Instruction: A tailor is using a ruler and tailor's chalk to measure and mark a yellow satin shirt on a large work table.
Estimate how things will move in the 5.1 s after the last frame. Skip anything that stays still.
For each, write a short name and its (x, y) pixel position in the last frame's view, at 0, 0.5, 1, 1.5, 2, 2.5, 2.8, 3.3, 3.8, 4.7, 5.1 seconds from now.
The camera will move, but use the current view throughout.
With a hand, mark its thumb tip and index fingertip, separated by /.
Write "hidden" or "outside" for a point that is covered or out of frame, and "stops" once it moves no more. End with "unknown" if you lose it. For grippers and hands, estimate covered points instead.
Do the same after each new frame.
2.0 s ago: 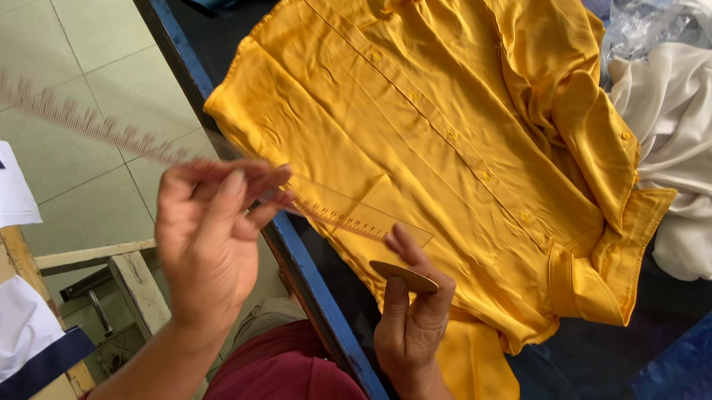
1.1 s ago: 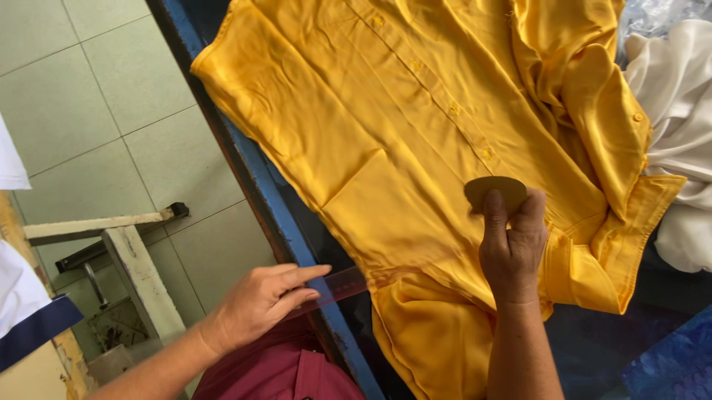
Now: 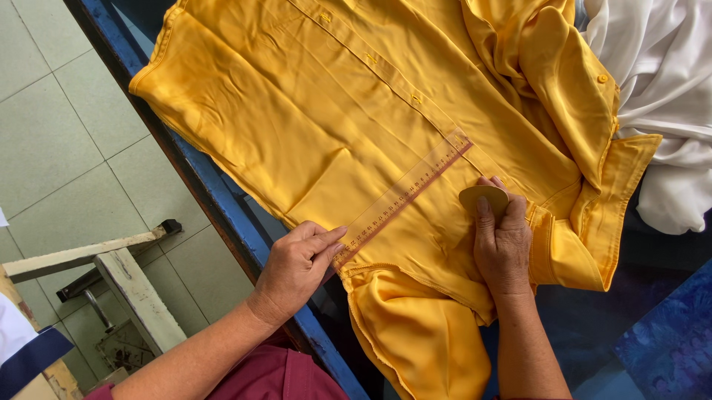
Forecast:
clear plastic ruler with red edge: (354, 238) (358, 234) (336, 256) (339, 254) (337, 255) (336, 255) (310, 223) (329, 192) (232, 173) (264, 178) (259, 188)
yellow tailor's chalk: (484, 199) (428, 195) (432, 196) (337, 313) (364, 268) (363, 273) (360, 273) (412, 288) (384, 258) (327, 151) (329, 175)
left hand: (338, 247)/(347, 230) (345, 245)/(352, 229) (317, 291)/(324, 259) (322, 293)/(323, 259) (321, 291)/(323, 259) (320, 292)/(323, 259) (301, 254)/(297, 222) (347, 250)/(316, 191) (221, 229)/(208, 186) (253, 222)/(245, 189) (254, 223)/(247, 189)
right hand: (483, 206)/(489, 204) (426, 203)/(430, 181) (431, 199)/(440, 194) (337, 321)/(331, 291) (367, 279)/(373, 279) (364, 280)/(368, 282) (363, 277)/(368, 282) (405, 300)/(428, 311) (377, 264)/(382, 265) (318, 157)/(323, 154) (317, 179)/(326, 185)

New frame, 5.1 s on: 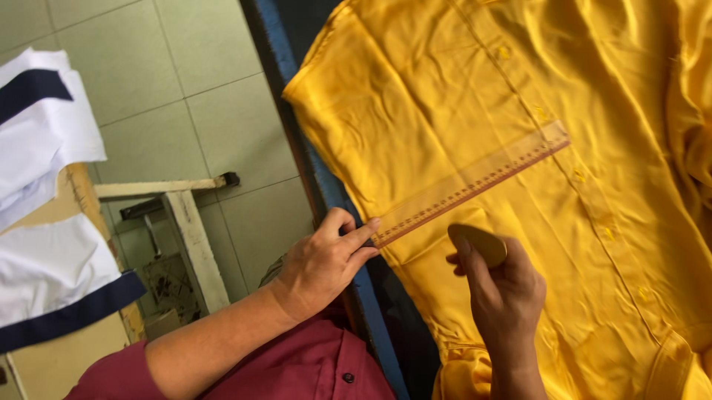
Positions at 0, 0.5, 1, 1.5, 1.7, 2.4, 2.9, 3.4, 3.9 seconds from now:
clear plastic ruler with red edge: (389, 226) (388, 226) (383, 170) (377, 159) (330, 109) (313, 98) (309, 102) stops
yellow tailor's chalk: (477, 243) (422, 253) (415, 252) (483, 252) (436, 220) (360, 179) (297, 175) (305, 165) (331, 130)
left hand: (374, 260)/(377, 224) (375, 258)/(376, 223) (403, 230)/(379, 168) (385, 206)/(372, 154) (315, 162)/(303, 120) (303, 142)/(303, 105) (302, 143)/(304, 108) stops
right hand: (464, 245)/(468, 251) (421, 257)/(418, 255) (402, 262)/(408, 249) (478, 255)/(488, 273) (431, 225)/(440, 235) (356, 187)/(360, 189) (298, 183)/(287, 186) (300, 175)/(302, 168) (333, 138)/(335, 141)

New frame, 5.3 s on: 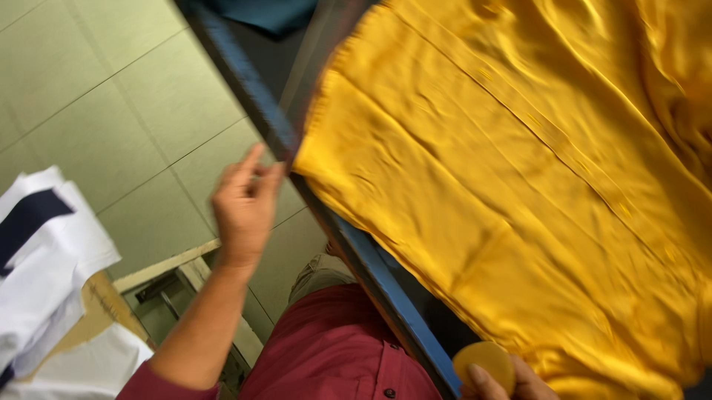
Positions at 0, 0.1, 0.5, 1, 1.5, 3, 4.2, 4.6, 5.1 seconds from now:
clear plastic ruler with red edge: (303, 94) (303, 114) (466, 240) (536, 230) (546, 261) stops
left hand: (282, 177)/(263, 151) (283, 181)/(269, 155) (444, 262)/(445, 240) (541, 243)/(534, 227) (559, 298)/(589, 291) outside outside outside outside

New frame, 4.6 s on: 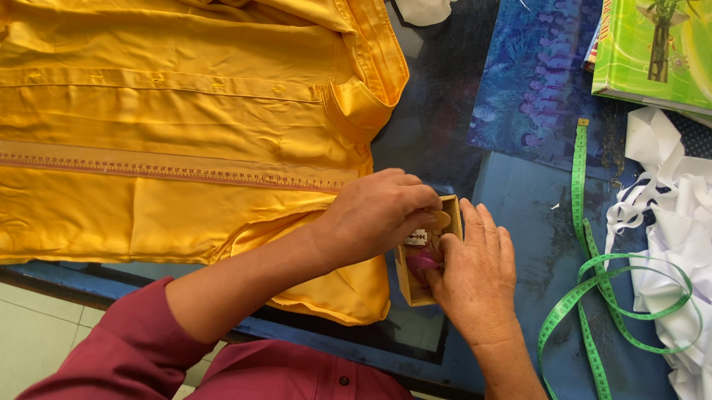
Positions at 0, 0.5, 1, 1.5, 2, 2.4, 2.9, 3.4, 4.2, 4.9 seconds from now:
small cardboard box: (428, 256) (434, 265) (435, 237) stops
pink tailor's chalk: (422, 261) (466, 264) (465, 243) (400, 224) (395, 231) (395, 232) (420, 254) (434, 254) (430, 265) (429, 267)
metal razor blade: (416, 237) (416, 237) (416, 237) (421, 227) (422, 225) (428, 222) (448, 257) (443, 267) (433, 271) (431, 272)
left hand: (437, 222)/(433, 217) (446, 232)/(436, 232) (440, 209)/(440, 200) (404, 234)/(407, 226) (403, 242)/(401, 227) (403, 243)/(403, 231) (415, 265)/(415, 259) (420, 272)/(431, 265) (412, 276)/(432, 275) (410, 279)/(431, 279)
right hand: (428, 275)/(446, 256) (470, 271)/(487, 277) (471, 257)/(481, 245) (440, 252)/(431, 249) (439, 247)/(433, 253) (452, 245)/(449, 253) (460, 273)/(460, 263) (450, 281)/(453, 279) (438, 283)/(436, 280) (432, 285)/(433, 285)

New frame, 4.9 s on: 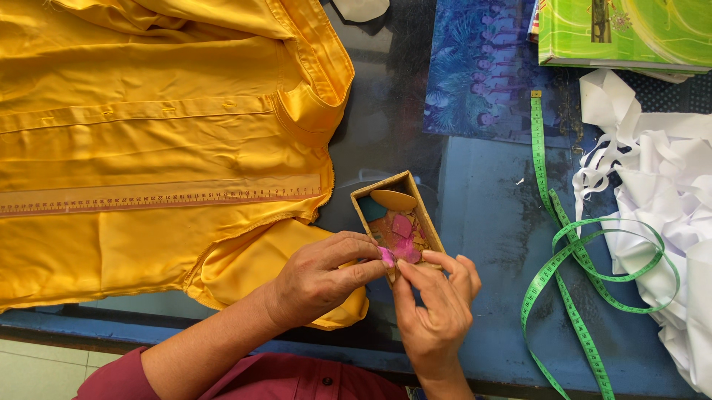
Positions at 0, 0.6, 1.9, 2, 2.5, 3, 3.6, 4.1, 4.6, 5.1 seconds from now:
metal razor blade: (395, 261) (391, 275) (390, 270) (391, 256) (392, 263) (387, 272) (387, 258) (386, 263) (388, 249) (431, 253)
left hand: (369, 271)/(389, 268) (367, 274)/(386, 270) (364, 275)/(384, 271) (366, 274)/(383, 269) (364, 274)/(383, 268) (362, 274)/(382, 268) (363, 274)/(382, 268) (363, 271)/(380, 265) (362, 273)/(379, 266) (385, 292)/(386, 249)
right hand: (398, 275)/(398, 274) (402, 289)/(398, 290) (403, 285)/(396, 284) (395, 270)/(393, 269) (398, 273)/(397, 273) (398, 287)/(397, 291) (396, 271)/(393, 269) (397, 274)/(392, 272) (388, 261)/(388, 259) (427, 273)/(427, 264)

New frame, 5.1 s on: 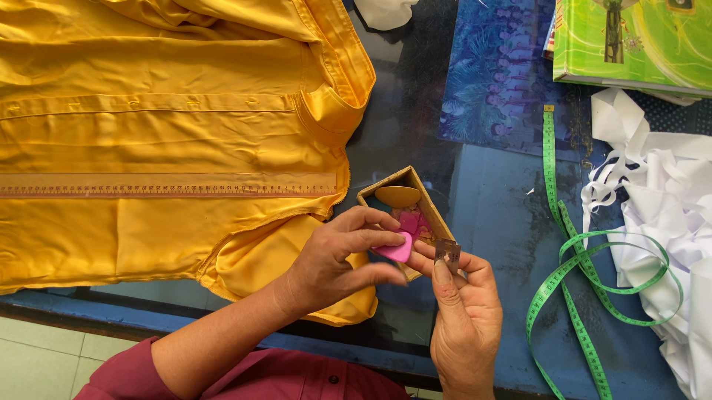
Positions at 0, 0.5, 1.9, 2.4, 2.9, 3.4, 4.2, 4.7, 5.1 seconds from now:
metal razor blade: (447, 253) (419, 251) (394, 262) (396, 261) (402, 252) (403, 258) (393, 264) (395, 260) (396, 257)
left hand: (401, 288)/(404, 246) (378, 257)/(392, 250) (371, 264)/(393, 264) stops
right hand: (443, 272)/(442, 264) (424, 263)/(423, 258) (407, 280)/(405, 276) (409, 274)/(404, 273) (404, 264)/(405, 262) (410, 272)/(409, 271) (402, 280)/(401, 280) (405, 275)/(401, 276) (404, 271)/(400, 270)

